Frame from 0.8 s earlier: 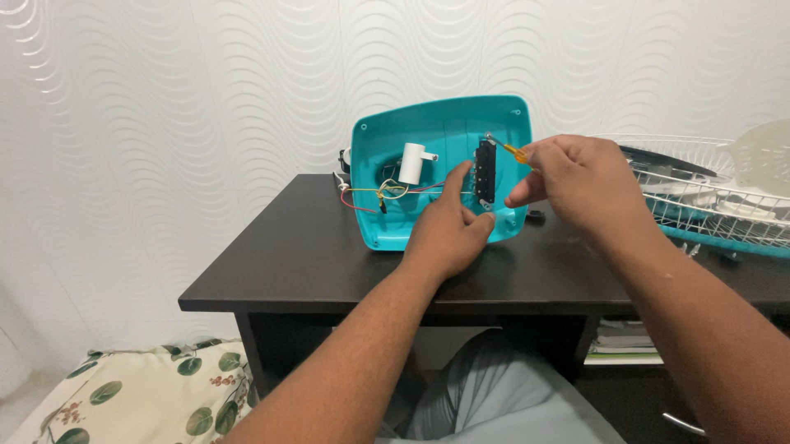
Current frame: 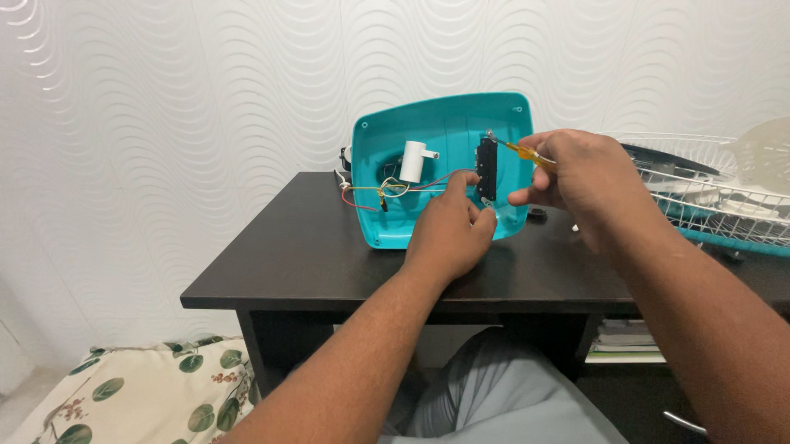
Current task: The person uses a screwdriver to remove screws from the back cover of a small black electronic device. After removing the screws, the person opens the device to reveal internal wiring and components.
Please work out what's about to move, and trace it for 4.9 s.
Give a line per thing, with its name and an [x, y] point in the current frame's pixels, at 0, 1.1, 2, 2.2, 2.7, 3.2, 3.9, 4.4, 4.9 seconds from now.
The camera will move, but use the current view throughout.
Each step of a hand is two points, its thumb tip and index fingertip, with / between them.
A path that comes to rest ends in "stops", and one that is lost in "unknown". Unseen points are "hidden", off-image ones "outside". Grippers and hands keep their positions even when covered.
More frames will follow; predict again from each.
yellow-handled screwdriver: [523, 152] [518, 146] [508, 140] [504, 142] [516, 129] [513, 134] [517, 128] [519, 132] [521, 142]
teal plastic fan base with switch and wiring: [442, 170] [434, 173] [428, 175] stops
left hand: [490, 216]/[474, 180] [494, 202]/[473, 180] [472, 183]/[472, 193] [472, 185]/[473, 196] stops
right hand: [550, 151]/[521, 152] [534, 133]/[519, 147] [517, 140]/[514, 150] [519, 142]/[509, 159] [520, 123]/[531, 139] [505, 142]/[515, 128] [507, 134]/[512, 125] [504, 132]/[521, 127] [496, 143]/[500, 137]

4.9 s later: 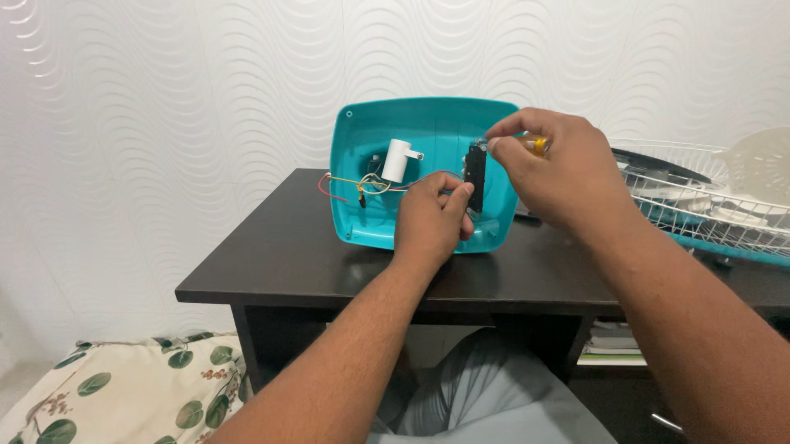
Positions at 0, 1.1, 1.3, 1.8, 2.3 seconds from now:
right hand: [499, 144]/[502, 138] [508, 120]/[533, 140] [504, 141]/[525, 146] [507, 137]/[526, 143] [506, 131]/[528, 127]

